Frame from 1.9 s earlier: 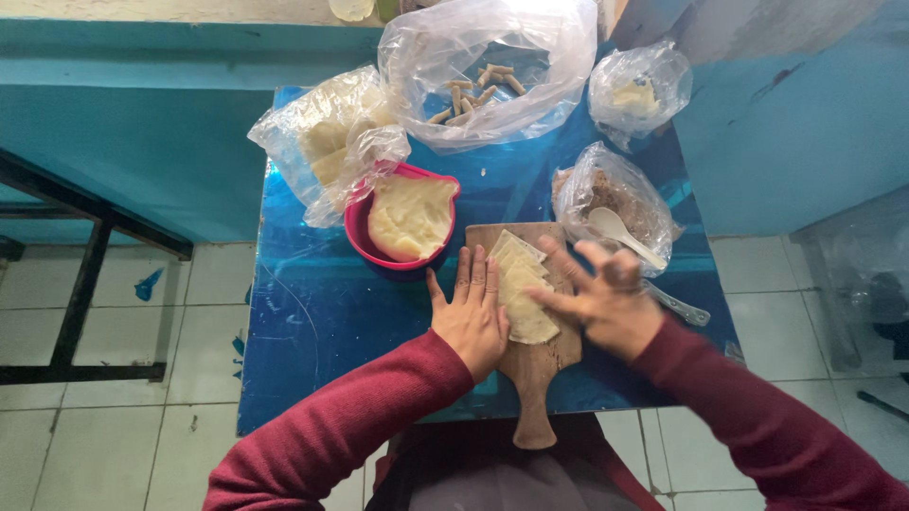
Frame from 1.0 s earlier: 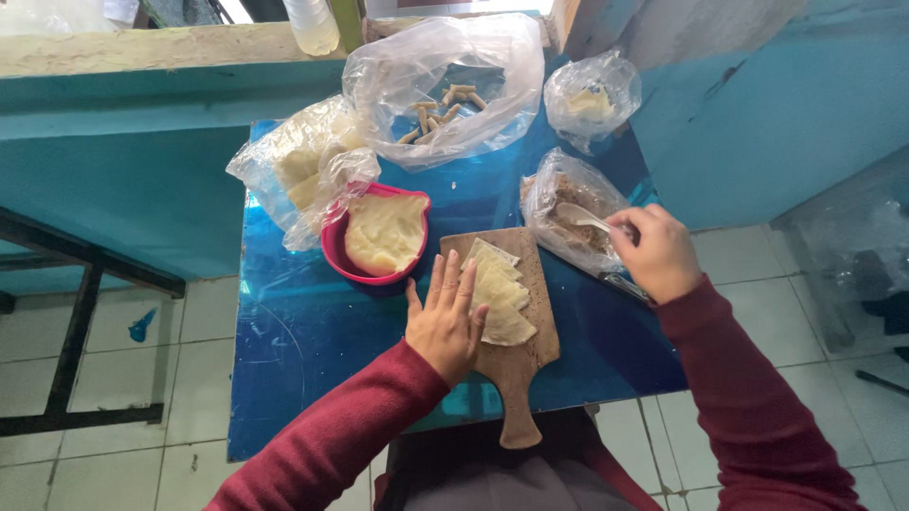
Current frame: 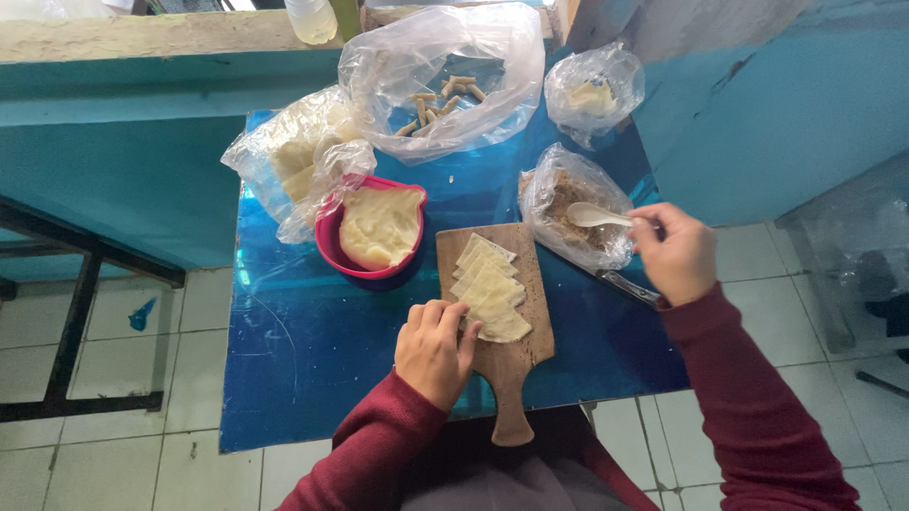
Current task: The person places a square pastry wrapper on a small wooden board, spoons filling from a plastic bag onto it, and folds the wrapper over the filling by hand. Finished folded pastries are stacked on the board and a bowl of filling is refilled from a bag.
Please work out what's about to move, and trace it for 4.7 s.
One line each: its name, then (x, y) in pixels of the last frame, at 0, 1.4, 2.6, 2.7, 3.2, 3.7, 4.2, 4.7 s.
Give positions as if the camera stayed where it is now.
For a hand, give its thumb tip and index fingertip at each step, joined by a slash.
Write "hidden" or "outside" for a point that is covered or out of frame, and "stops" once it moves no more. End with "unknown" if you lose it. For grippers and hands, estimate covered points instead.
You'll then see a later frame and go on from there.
white plastic spoon: (599, 217) (517, 305) (520, 311) (522, 306) (601, 231) (581, 227) stops
left hand: (477, 325)/(464, 307) (481, 324)/(471, 312) (476, 326)/(476, 299) (477, 325)/(475, 297) (487, 325)/(486, 298) (492, 330)/(496, 304) (493, 332)/(498, 305) (481, 346)/(497, 327)
right hand: (637, 215)/(630, 212) (567, 315)/(556, 303) (575, 327)/(556, 315) (572, 322)/(558, 310) (631, 240)/(645, 235) (525, 332)/(533, 326) (517, 326)/(525, 308) (517, 347)/(509, 328)

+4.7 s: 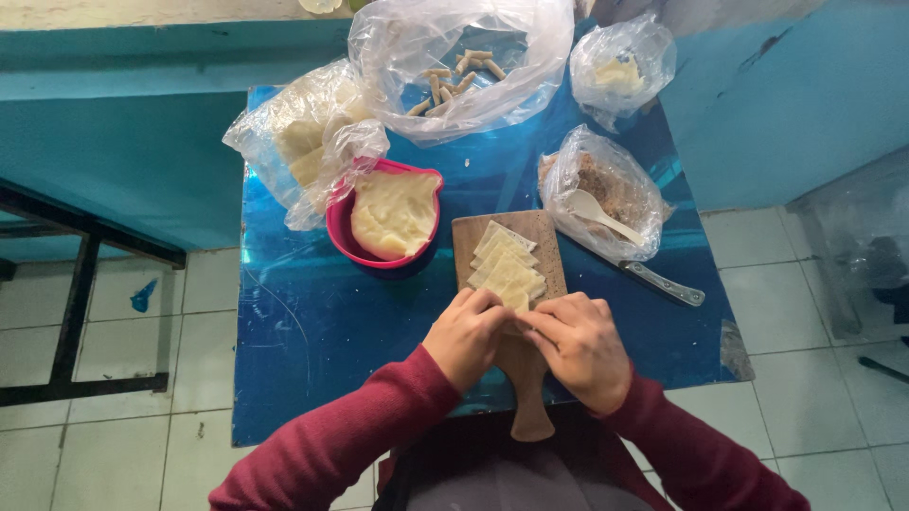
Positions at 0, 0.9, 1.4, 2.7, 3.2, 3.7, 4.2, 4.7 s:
square pastry wrapper: (516, 315) (516, 309) (514, 303) (512, 296) (509, 295) (504, 287) (519, 194) (423, 104)
left hand: (494, 335)/(510, 316) (506, 321)/(503, 313) (495, 320)/(505, 308) (492, 312)/(500, 298) (496, 298)/(494, 288) (500, 301)/(495, 276) (505, 300)/(498, 278) (494, 293)/(486, 289)
right hand: (532, 336)/(524, 317) (523, 316)/(532, 313) (529, 313)/(520, 302) (526, 294)/(523, 291) (529, 298)/(513, 286) (517, 288)/(516, 274) (524, 198)/(518, 210) (594, 188)/(603, 184)

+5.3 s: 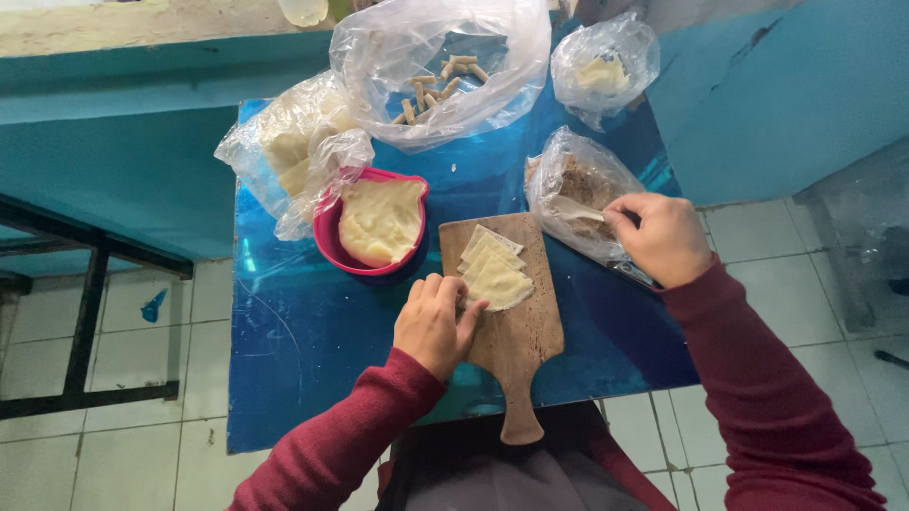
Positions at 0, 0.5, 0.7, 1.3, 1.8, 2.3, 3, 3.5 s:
white plastic spoon: (584, 212) (604, 203) (562, 242) (524, 283) (600, 228) stops
left hand: (482, 304)/(462, 294) (485, 301)/(471, 296) (485, 298)/(470, 287) (481, 294)/(469, 280) (495, 294)/(486, 281) (495, 299)/(490, 279) (500, 305)/(500, 294) (494, 290)/(491, 283)
right hand: (610, 209)/(613, 204) (652, 205)/(645, 212) (611, 240)/(603, 241) (596, 304)/(566, 287) (565, 275)/(571, 266) (521, 289)/(529, 275) (525, 303)/(511, 287) (512, 283)/(520, 277)

